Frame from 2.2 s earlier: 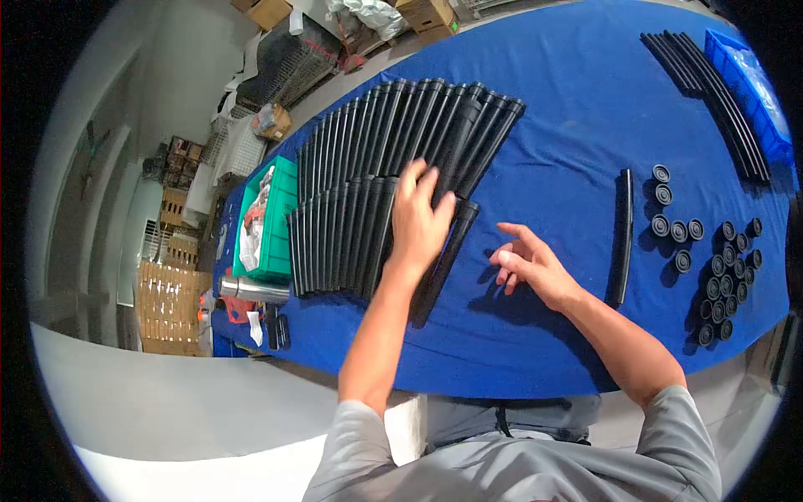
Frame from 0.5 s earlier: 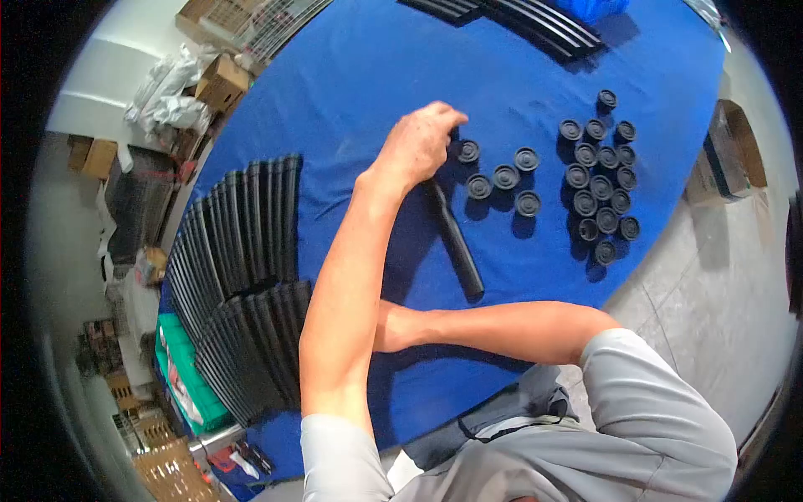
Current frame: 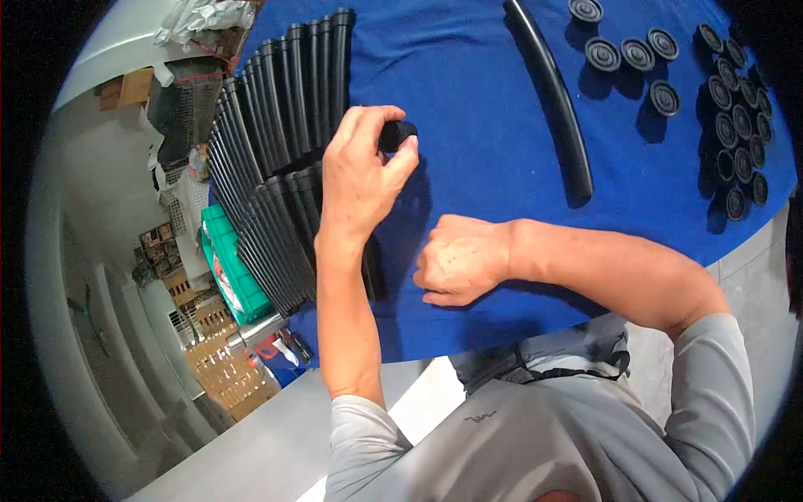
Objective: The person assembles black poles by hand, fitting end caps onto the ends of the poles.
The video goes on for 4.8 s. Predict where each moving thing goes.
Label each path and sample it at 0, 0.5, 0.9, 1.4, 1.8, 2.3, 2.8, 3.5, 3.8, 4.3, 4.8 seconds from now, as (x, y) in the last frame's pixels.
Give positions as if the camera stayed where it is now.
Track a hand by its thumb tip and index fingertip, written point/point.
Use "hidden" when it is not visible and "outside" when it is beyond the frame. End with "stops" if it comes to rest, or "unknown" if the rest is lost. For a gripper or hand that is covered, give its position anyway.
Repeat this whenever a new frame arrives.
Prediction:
round black end cap: (397, 136) (408, 141) (416, 144) stops
black pole: (556, 98) (556, 98) (558, 95) (345, 178) (409, 308) (415, 299) (405, 301) (391, 314) (396, 305) (394, 307) (406, 311)
left hand: (410, 139)/(399, 116) (436, 115)/(406, 73) (577, 97)/(563, 72) (361, 175)/(332, 152) (404, 320)/(392, 303) (419, 309)/(391, 296) (413, 313)/(389, 295) (373, 328)/(390, 307) (406, 327)/(413, 326) (406, 315)/(383, 301) (419, 318)/(395, 302)
right hand: (436, 294)/(447, 276) (433, 297)/(439, 274) (421, 297)/(395, 280) (425, 296)/(434, 273) (423, 330)/(379, 305) (427, 316)/(402, 299) (421, 315)/(393, 299) (424, 316)/(386, 302) (418, 311)/(387, 296) (414, 309)/(385, 302) (420, 316)/(401, 306)

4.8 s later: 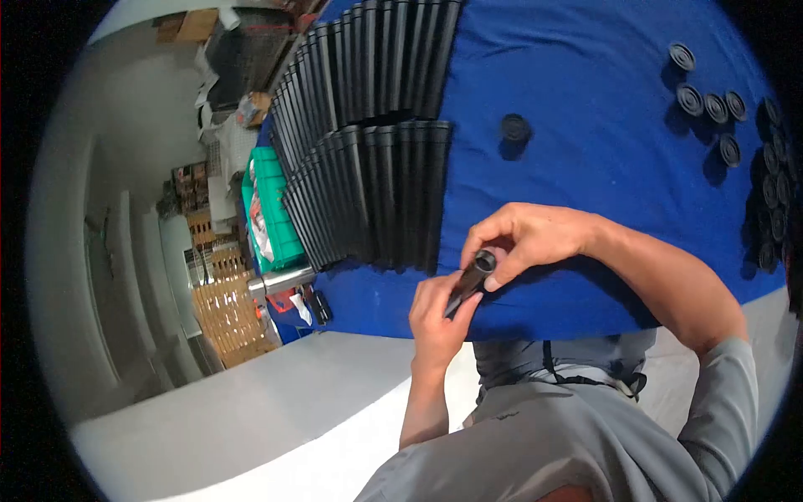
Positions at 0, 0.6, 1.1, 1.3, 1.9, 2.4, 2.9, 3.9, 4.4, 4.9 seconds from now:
round black end cap: (514, 128) (514, 128) (514, 128) (514, 128) (514, 128) (517, 130) (491, 238) (482, 251) (500, 232) (494, 232)
black pole: (468, 284) (448, 290) (453, 287) (456, 282) (445, 280) (434, 279) (429, 290) (419, 290) (440, 284) (440, 279)
left hand: (476, 295)/(458, 273) (433, 303)/(434, 286) (435, 302)/(455, 284) (440, 299)/(453, 275) (440, 293)/(445, 263) (431, 282)/(436, 255) (448, 285)/(437, 265) (445, 281)/(435, 264) (432, 303)/(430, 267) (434, 294)/(430, 269)
right hand: (490, 289)/(471, 276) (492, 303)/(462, 271) (493, 290)/(455, 277) (490, 287)/(459, 271) (483, 263)/(463, 219) (523, 156)/(511, 135) (492, 259)/(478, 237) (474, 270)/(461, 246) (484, 264)/(474, 243) (474, 262)/(464, 237)

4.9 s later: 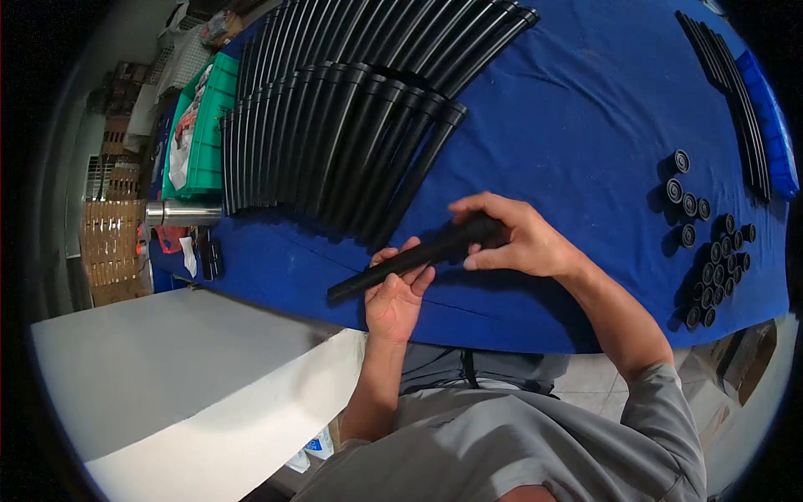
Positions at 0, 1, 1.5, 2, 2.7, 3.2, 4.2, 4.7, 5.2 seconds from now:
round black end cap: (486, 228) (479, 248) (474, 242) (476, 249) (479, 244) (479, 239) (480, 234) (483, 241) (474, 244)
right hand: (464, 252)/(459, 223) (463, 274)/(461, 244) (463, 266)/(460, 243) (462, 274)/(457, 244) (465, 265)/(461, 236) (466, 263)/(466, 239) (459, 253)/(461, 234) (464, 262)/(459, 236) (464, 265)/(457, 237)

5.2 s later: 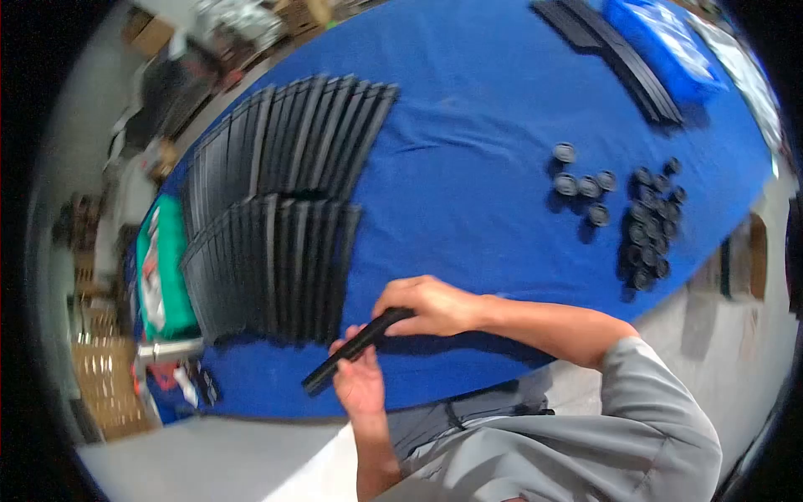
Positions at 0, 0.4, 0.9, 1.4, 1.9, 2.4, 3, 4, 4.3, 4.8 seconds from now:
round black end cap: (398, 315) (407, 313) (406, 315) (405, 316) (407, 311) (409, 311) (406, 311) (407, 243) (367, 161) (368, 77)
black pole: (354, 348) (358, 349) (358, 345) (356, 347) (359, 345) (356, 346) (357, 347) (402, 314) (354, 234) (347, 126)
left hand: (342, 366)/(337, 342) (336, 364)/(334, 343) (332, 361)/(334, 339) (335, 361)/(334, 339) (337, 363)/(340, 340) (338, 364)/(336, 340) (338, 361)/(338, 340) (420, 333)/(401, 310) (366, 264)/(346, 241) (355, 131)/(336, 121)
right hand: (394, 335)/(381, 314) (400, 338)/(383, 313) (398, 337)/(388, 316) (394, 336)/(383, 315) (399, 336)/(391, 318) (395, 334)/(386, 315) (391, 331)/(381, 307) (400, 267)/(386, 240) (404, 236)/(394, 203) (396, 252)/(386, 229)

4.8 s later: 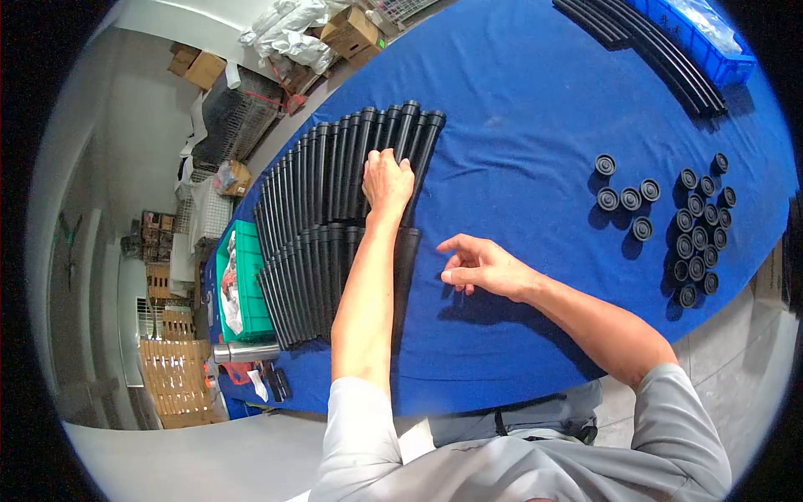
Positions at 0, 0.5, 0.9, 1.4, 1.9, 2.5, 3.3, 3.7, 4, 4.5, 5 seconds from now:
black pole: (398, 157) (385, 159) (380, 158) hidden hidden hidden hidden hidden hidden hidden hidden
left hand: (406, 160)/(388, 152) (401, 167)/(383, 154) (408, 173)/(387, 157) (469, 172)/(463, 161) (534, 189)/(532, 159) stops
right hand: (443, 275)/(438, 252) (445, 279)/(437, 263) (444, 279)/(438, 266) (451, 294)/(451, 292) (462, 348)/(472, 332) (479, 372)/(481, 347) (731, 93)/(726, 112) (734, 99)/(723, 97) (729, 93)/(716, 90) (719, 87)/(712, 87) (734, 103)/(733, 107)

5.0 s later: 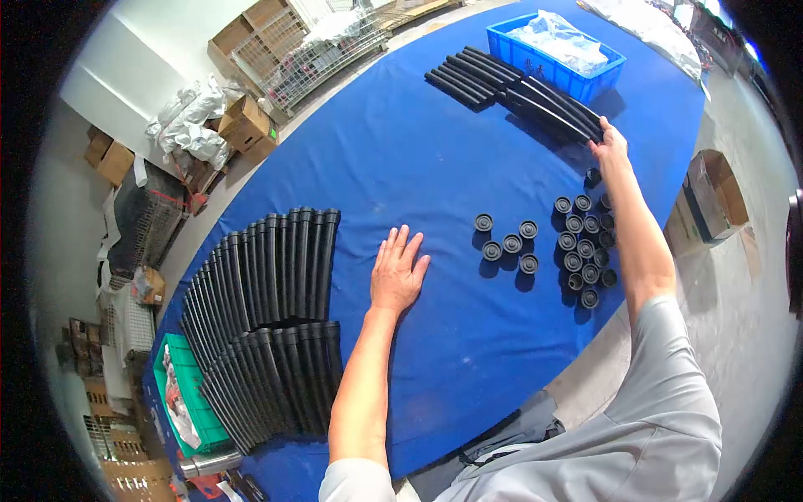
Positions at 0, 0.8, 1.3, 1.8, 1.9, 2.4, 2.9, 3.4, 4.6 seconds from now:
bunch of four black poles: (555, 110) (467, 338) (449, 345) stops
left hand: (426, 258)/(418, 234) (415, 253)/(409, 233) (393, 242)/(390, 230) (396, 246)/(394, 235) (397, 247)/(393, 235) (399, 247)/(396, 236) (406, 251)/(398, 237) stops
right hand: (600, 115)/(599, 118) (450, 262)/(455, 269) (408, 297)/(417, 299) (413, 282)/(412, 276) (414, 244)/(413, 237) (531, 66)/(530, 78) (522, 66)/(523, 75) (520, 62)/(523, 71) (513, 60)/(507, 64)

